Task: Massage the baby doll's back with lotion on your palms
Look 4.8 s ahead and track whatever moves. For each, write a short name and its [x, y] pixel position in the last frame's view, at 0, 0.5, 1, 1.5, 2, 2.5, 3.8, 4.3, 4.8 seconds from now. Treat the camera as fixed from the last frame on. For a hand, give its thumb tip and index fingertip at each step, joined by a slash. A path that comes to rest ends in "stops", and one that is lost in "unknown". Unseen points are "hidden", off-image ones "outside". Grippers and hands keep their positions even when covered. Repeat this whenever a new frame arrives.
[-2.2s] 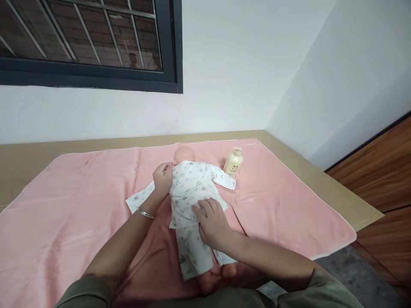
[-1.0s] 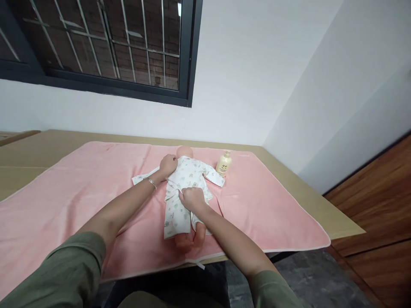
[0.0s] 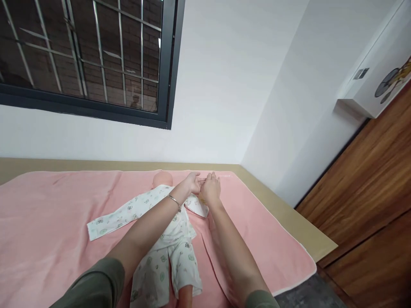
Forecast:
left hand: [201, 174]/[209, 176] [185, 188]/[194, 194] [148, 172]/[166, 168] [160, 177]/[178, 172] [158, 182]/[170, 174] unknown
right hand: [206, 182]/[209, 173] [205, 178]/[209, 171] [128, 198]/[143, 173] [158, 175]/[167, 166] [162, 174]/[164, 168] [149, 190]/[157, 173] [169, 198]/[163, 192] [167, 204]/[159, 202] [169, 190]/[169, 186]

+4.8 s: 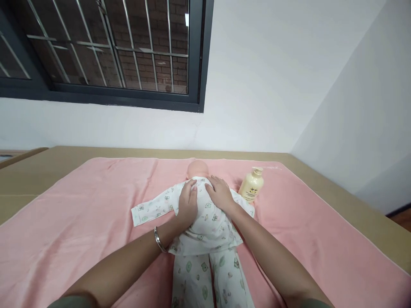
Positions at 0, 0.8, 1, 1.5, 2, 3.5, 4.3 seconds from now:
left hand: [193, 186]/[197, 180] [195, 183]/[196, 177] [196, 186]/[196, 178] [196, 194]/[200, 186] [193, 187]/[194, 180] [192, 184]/[195, 178] [197, 186]/[198, 178]
right hand: [206, 183]/[205, 178] [199, 191]/[200, 181] [200, 186]/[199, 178] [202, 184]/[201, 177] [200, 187]/[198, 181] [200, 181]/[205, 176] [201, 183]/[204, 175]

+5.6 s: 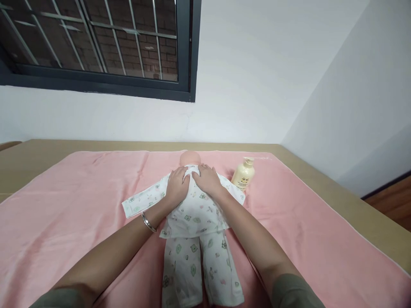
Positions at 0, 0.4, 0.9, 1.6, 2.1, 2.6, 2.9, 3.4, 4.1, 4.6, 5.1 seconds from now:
left hand: [188, 174]/[190, 168] [188, 172]/[187, 167] [191, 174]/[191, 167] [190, 174]/[192, 168] [189, 176]/[190, 168] [178, 175]/[173, 162] [179, 175]/[172, 162] [215, 185]/[232, 192] [223, 160]/[237, 164] [197, 164]/[215, 164] [191, 160]/[201, 151]
right hand: [194, 170]/[197, 166] [193, 176]/[196, 168] [195, 175]/[196, 170] [194, 172]/[198, 167] [194, 173]/[202, 172] [191, 172]/[191, 160] [184, 182]/[184, 171] [255, 156]/[251, 143] [251, 160]/[245, 164] [208, 160]/[211, 133] [182, 193]/[179, 159]

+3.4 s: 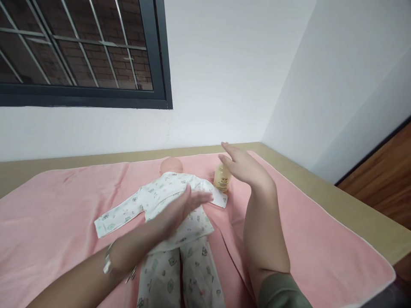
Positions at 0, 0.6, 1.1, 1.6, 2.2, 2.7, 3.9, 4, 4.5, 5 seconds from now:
left hand: [188, 189]/[207, 194] [199, 163]/[213, 166] [161, 170]/[183, 169] [155, 167]/[169, 157] [115, 149]/[136, 144] [154, 169]/[158, 166] [158, 176]/[160, 168] [162, 177]/[162, 169] [167, 183]/[167, 175] [170, 184]/[167, 177]
right hand: [222, 156]/[220, 144] [225, 160]/[221, 165] [171, 165]/[173, 139] [136, 202]/[137, 168] [126, 221]/[119, 188] [166, 196]/[160, 186] [168, 211]/[161, 201] [175, 206]/[167, 202] [172, 182]/[176, 173] [174, 183]/[176, 178]

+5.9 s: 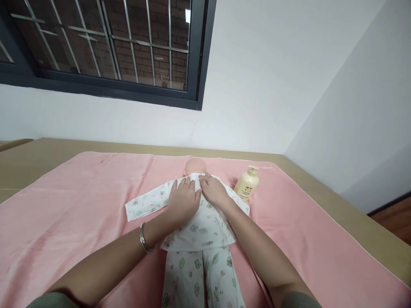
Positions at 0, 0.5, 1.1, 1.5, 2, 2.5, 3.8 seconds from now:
left hand: [199, 188]/[195, 180] [197, 187]/[192, 177] [197, 184]/[192, 174] [197, 184]/[190, 171] [193, 181]/[192, 175] stops
right hand: [203, 179]/[197, 178] [203, 178]/[202, 179] [203, 182]/[202, 184] [200, 181]/[198, 179] [198, 185]/[198, 182] [196, 186]/[200, 177] [205, 184]/[204, 188]

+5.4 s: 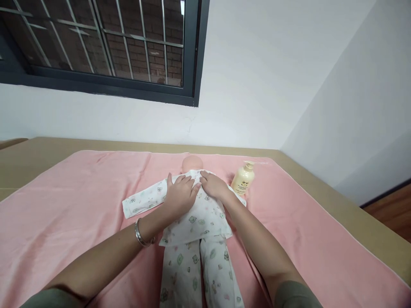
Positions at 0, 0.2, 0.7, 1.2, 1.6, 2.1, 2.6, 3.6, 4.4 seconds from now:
left hand: [197, 182]/[196, 182] [193, 179]/[194, 175] [182, 181]/[175, 166] [184, 180]/[181, 168] [185, 179]/[186, 172] [189, 180]/[188, 173] [193, 184]/[193, 175] [233, 156]/[239, 160] [235, 164]/[246, 172]
right hand: [201, 177]/[198, 174] [201, 181]/[203, 187] [188, 183]/[187, 173] [191, 197]/[190, 181] [194, 228]/[189, 209] [191, 224]/[186, 216] [180, 224]/[188, 226] [210, 237]/[206, 225] [243, 161]/[239, 161]

